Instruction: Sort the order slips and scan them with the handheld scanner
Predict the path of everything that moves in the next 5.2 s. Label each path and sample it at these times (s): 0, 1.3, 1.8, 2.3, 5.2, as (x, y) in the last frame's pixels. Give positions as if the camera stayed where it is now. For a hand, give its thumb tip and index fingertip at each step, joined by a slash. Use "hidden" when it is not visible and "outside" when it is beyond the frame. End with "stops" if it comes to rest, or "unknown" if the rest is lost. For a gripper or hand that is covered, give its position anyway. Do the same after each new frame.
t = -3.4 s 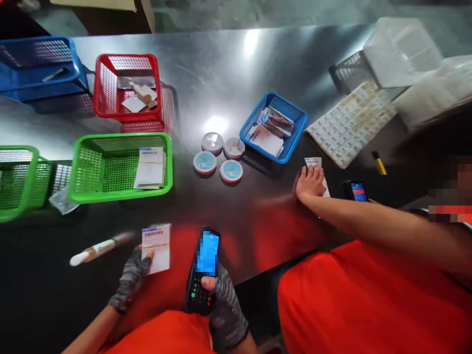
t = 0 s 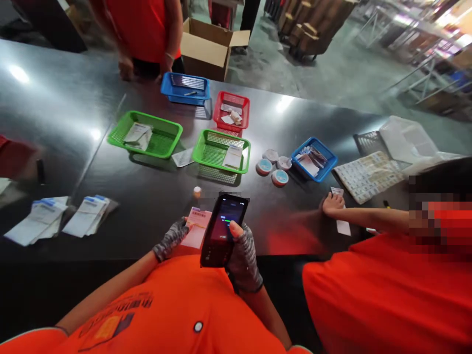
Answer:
black handheld scanner: (223, 230) hidden outside outside outside
rubber-banded bundle of order slips: (196, 227) (37, 224) outside outside outside
left hand: (195, 226)/(193, 225) (12, 221)/(54, 210) outside outside outside

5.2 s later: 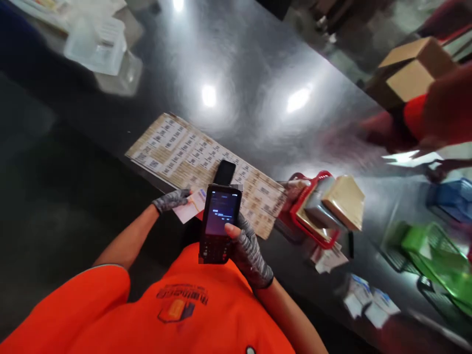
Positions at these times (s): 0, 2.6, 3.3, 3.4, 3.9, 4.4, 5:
black handheld scanner: (220, 223) (407, 327) stops
rubber-banded bundle of order slips: (191, 205) (356, 282) (342, 252) (342, 251) (345, 252) (342, 251) (340, 250)
black pen: (351, 244) (358, 246) (390, 265) (391, 262) (441, 287) (391, 271) (372, 271)
left hand: (191, 204)/(194, 199) (359, 285)/(352, 269) (341, 253)/(339, 241) (342, 254)/(339, 241) (344, 251)/(341, 243) (342, 253)/(337, 241) (339, 253)/(335, 242)
right hand: (224, 222)/(219, 206) (347, 251)/(350, 252) (376, 251)/(364, 253) (380, 252)/(365, 254) (439, 281)/(405, 266) (375, 256)/(366, 258) (356, 254)/(351, 251)

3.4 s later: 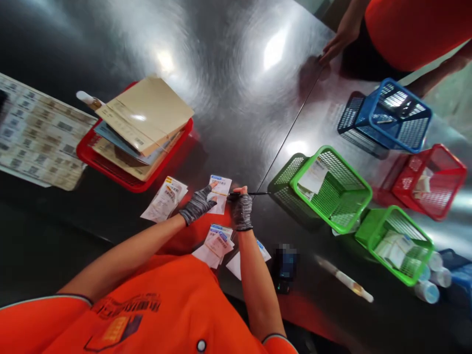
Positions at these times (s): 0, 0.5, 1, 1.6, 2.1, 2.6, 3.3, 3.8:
black pen: (249, 194) (261, 209) (244, 205) (236, 210) stops
right hand: (242, 185)/(235, 193) (265, 202)/(251, 193) (235, 191)/(232, 196) (227, 195)/(228, 193) (224, 192)/(223, 193) stops

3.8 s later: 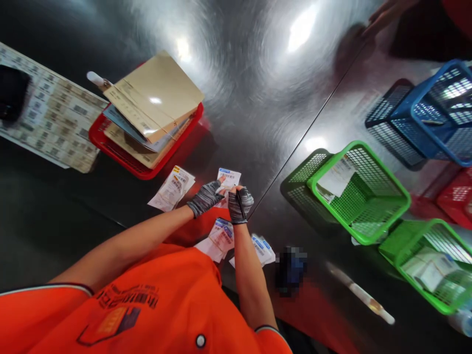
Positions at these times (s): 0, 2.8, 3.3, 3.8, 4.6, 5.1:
black handheld scanner: (292, 270) (292, 270) (292, 270) (292, 270) (289, 269) (281, 305)
rubber-banded bundle of order slips: (227, 187) (314, 87) (314, 87) hidden hidden hidden
black pen: (240, 204) outside (227, 301) (211, 271) (185, 215) (185, 215)
right hand: (234, 188)/(231, 189) (247, 307)/(237, 302) unknown

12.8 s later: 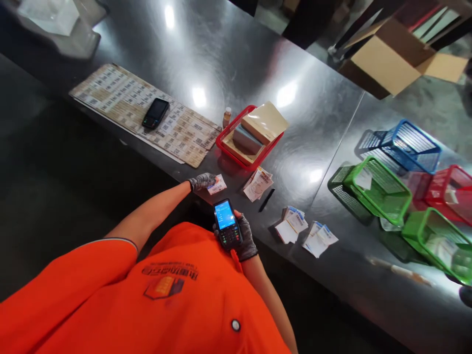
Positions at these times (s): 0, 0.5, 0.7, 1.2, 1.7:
black handheld scanner: (228, 224) (232, 233) (239, 239) (250, 253) (272, 270)
left hand: (220, 182)/(218, 184) (224, 187)/(220, 187) (223, 202)/(222, 200) (217, 198)/(206, 183) (226, 192)/(225, 187)
right hand: (230, 210)/(218, 215) (239, 217)/(221, 224) (248, 224)/(227, 225) (262, 238)/(239, 237) (285, 261)/(265, 255)

